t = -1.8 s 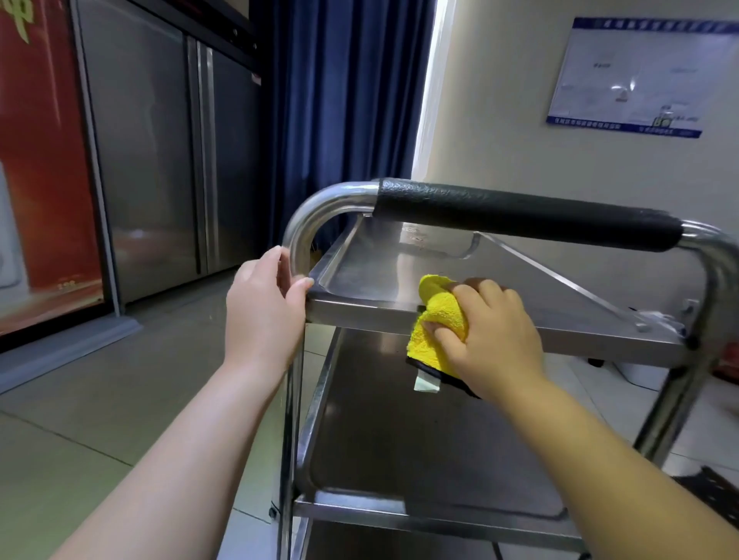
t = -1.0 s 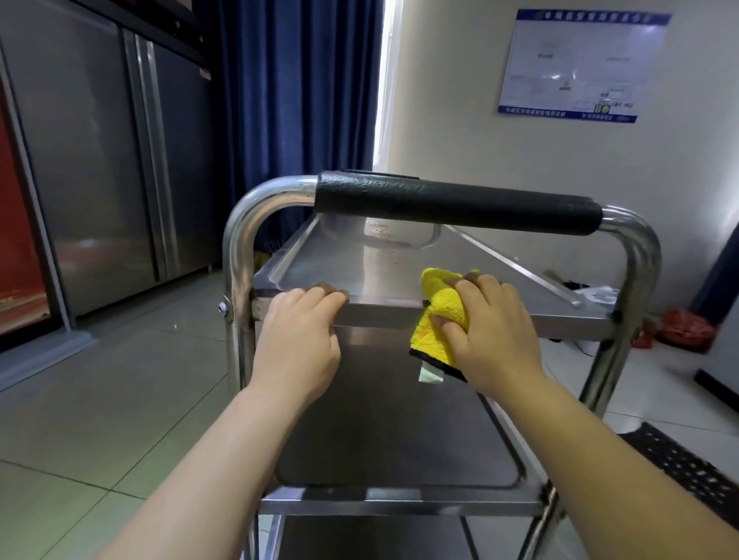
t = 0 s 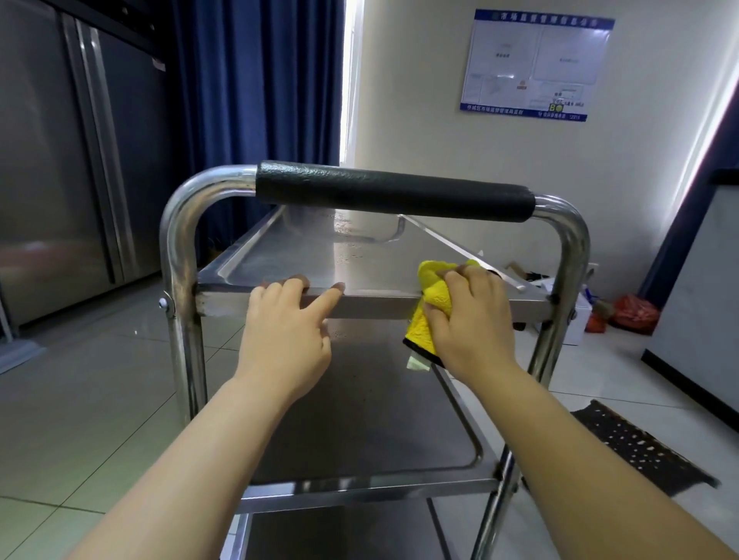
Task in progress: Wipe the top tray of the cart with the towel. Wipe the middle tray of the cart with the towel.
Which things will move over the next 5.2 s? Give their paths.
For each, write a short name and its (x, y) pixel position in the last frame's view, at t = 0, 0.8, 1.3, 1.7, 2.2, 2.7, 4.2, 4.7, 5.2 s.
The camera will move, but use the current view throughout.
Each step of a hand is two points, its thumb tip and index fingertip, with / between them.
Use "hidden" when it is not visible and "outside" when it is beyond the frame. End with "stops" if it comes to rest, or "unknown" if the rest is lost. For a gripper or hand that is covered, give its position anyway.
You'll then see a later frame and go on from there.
yellow towel with black trim: (436, 309) (491, 309) (508, 311) (460, 311) (450, 317) (332, 308) (276, 433) (197, 401) (110, 148)
left hand: (320, 318)/(333, 282) (348, 325)/(353, 289) (336, 332)/(347, 289) (339, 328)/(350, 289) (291, 297)/(285, 289) (265, 310)/(277, 292) (195, 434)/(205, 424) (135, 393)/(164, 336) (54, 136)/(81, 112)
right hand: (428, 299)/(440, 281) (483, 306)/(503, 268) (508, 316)/(519, 270) (449, 311)/(459, 269) (434, 312)/(458, 268) (315, 305)/(317, 266) (275, 432)/(272, 390) (206, 388)/(199, 343) (123, 175)/(68, 48)

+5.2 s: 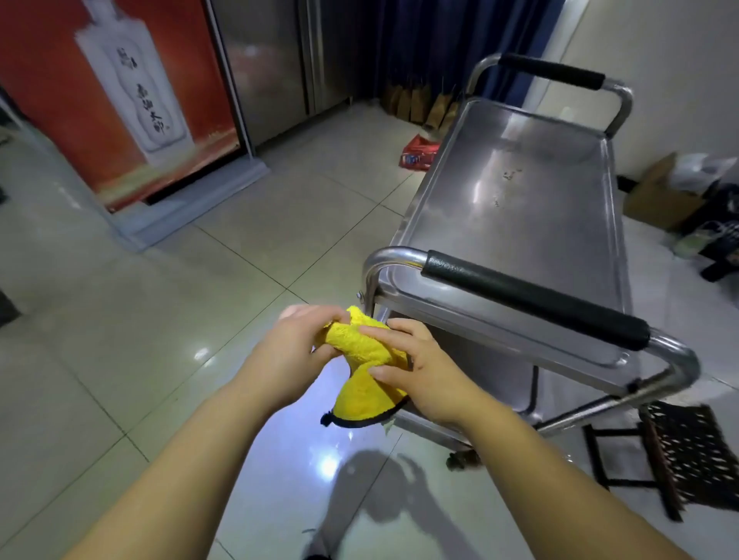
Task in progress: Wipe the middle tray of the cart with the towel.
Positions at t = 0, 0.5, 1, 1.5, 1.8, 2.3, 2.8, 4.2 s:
yellow towel with black trim: (365, 369) (321, 327) (221, 250) (246, 182) (277, 143) (353, 151) (361, 133) (457, 114)
left hand: (345, 340)/(353, 326) (305, 294)/(294, 277) (204, 206)/(205, 195) (231, 155)/(234, 140) (267, 112)/(274, 105) (318, 121)/(322, 113) (335, 102)/(338, 95) (444, 77)/(449, 76)
right hand: (366, 368)/(355, 325) (300, 356)/(325, 286) (239, 250)/(241, 246) (263, 186)/(266, 176) (285, 141)/(291, 137) (354, 146)/(363, 149) (362, 133)/(362, 135) (456, 115)/(461, 114)

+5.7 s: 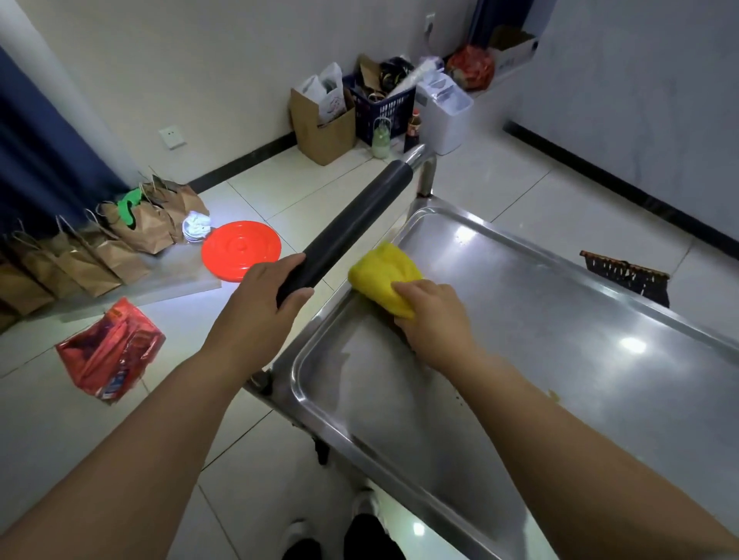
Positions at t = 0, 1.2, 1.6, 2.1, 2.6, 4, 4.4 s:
yellow towel with black trim: (389, 281) (316, 353) (381, 300) (307, 381) (367, 326) (349, 413) (375, 397)
left hand: (307, 285)/(304, 255) (279, 305)/(283, 261) (280, 306)/(280, 261) (280, 306)/(280, 261) (278, 304)/(277, 261) (275, 313)/(272, 267) (285, 322)/(291, 290)
right hand: (394, 316)/(393, 282) (301, 361)/(305, 313) (359, 296)/(380, 266) (284, 405)/(285, 361) (340, 322)/(359, 288) (323, 425)/(339, 374) (349, 404)/(372, 361)

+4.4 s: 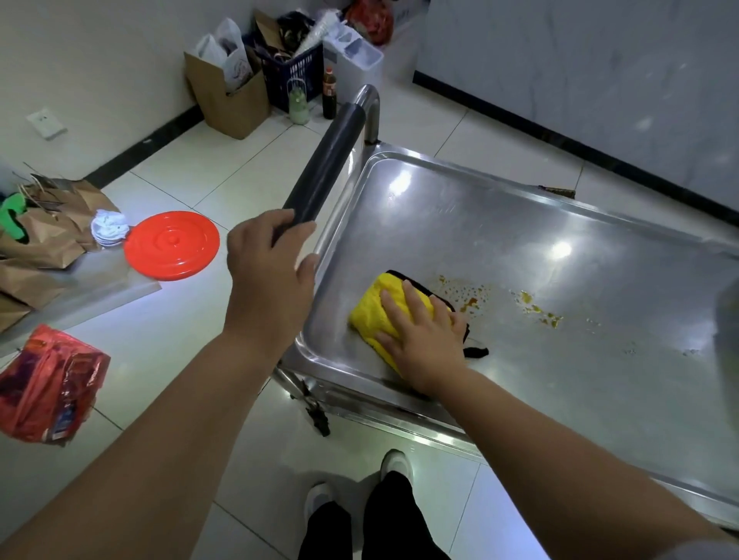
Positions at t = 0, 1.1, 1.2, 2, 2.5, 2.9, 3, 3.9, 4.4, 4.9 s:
yellow towel with black trim: (396, 319) (433, 277) (416, 303) (430, 324) (462, 280) (429, 346) (451, 312) (466, 344) (456, 374) (474, 309)
left hand: (308, 257)/(307, 223) (342, 316)/(338, 294) (343, 312)/(338, 292) (352, 319)/(339, 310) (345, 324)/(338, 298) (343, 329)/(338, 300) (343, 330)/(338, 300) (343, 338)/(344, 302) (379, 339)/(378, 337) (396, 334)/(394, 330)
right hand: (376, 330)/(382, 290) (415, 280)/(419, 250) (405, 314)/(404, 285) (425, 345)/(415, 314) (443, 286)/(446, 253) (428, 363)/(412, 331) (443, 324)/(433, 288) (446, 348)/(449, 311) (449, 394)/(441, 354) (464, 317)/(462, 278)

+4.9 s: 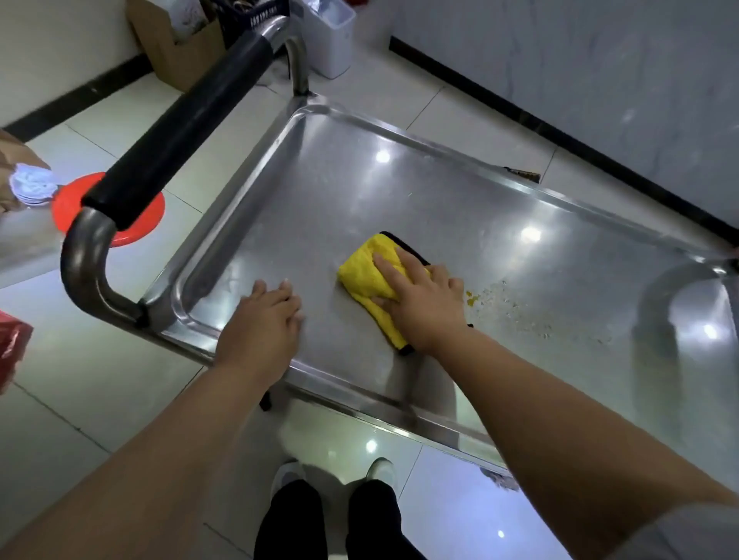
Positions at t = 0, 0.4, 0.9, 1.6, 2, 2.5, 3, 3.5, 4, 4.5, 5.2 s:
yellow towel with black trim: (387, 284) (433, 276) (444, 282) (421, 353) (453, 321) (449, 344) (509, 299) (468, 388) (494, 340) (507, 340) (491, 380)
left hand: (294, 308)/(297, 303) (303, 313)/(298, 311) (323, 318)/(293, 285) (324, 335)/(325, 319) (330, 341)/(315, 318) (383, 349)/(373, 339) (383, 341)/(375, 327) (378, 351)/(367, 331) (376, 350)/(368, 330) (375, 356)/(368, 333) (368, 361)/(369, 337)
right hand: (374, 292)/(376, 250) (415, 280)/(429, 244) (433, 287)/(437, 250) (420, 375)/(407, 335) (436, 334)/(438, 296) (446, 358)/(440, 323) (497, 297)/(508, 263) (466, 414)/(452, 375) (477, 356)/(478, 322) (499, 351)/(494, 310) (491, 396)/(480, 358)

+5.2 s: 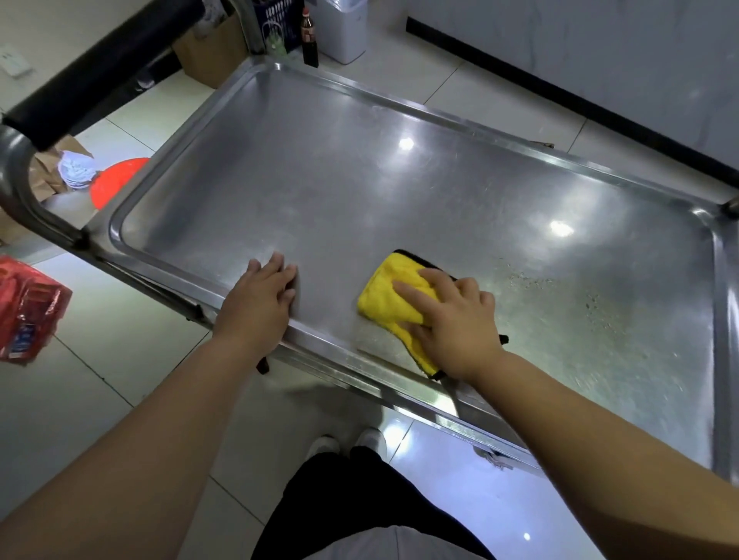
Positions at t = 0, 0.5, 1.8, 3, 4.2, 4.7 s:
yellow towel with black trim: (404, 306) (357, 314) (422, 324) (433, 338) (530, 266) (481, 325)
left hand: (287, 286)/(294, 267) (275, 288)/(291, 272) (287, 291)/(292, 258) (373, 311)/(365, 312) (388, 300)/(374, 299) (384, 306)/(368, 294)
right hand: (401, 320)/(397, 285) (360, 361)/(338, 313) (409, 339)/(410, 296) (439, 363)/(426, 316) (521, 265)/(534, 231) (485, 345)/(474, 307)

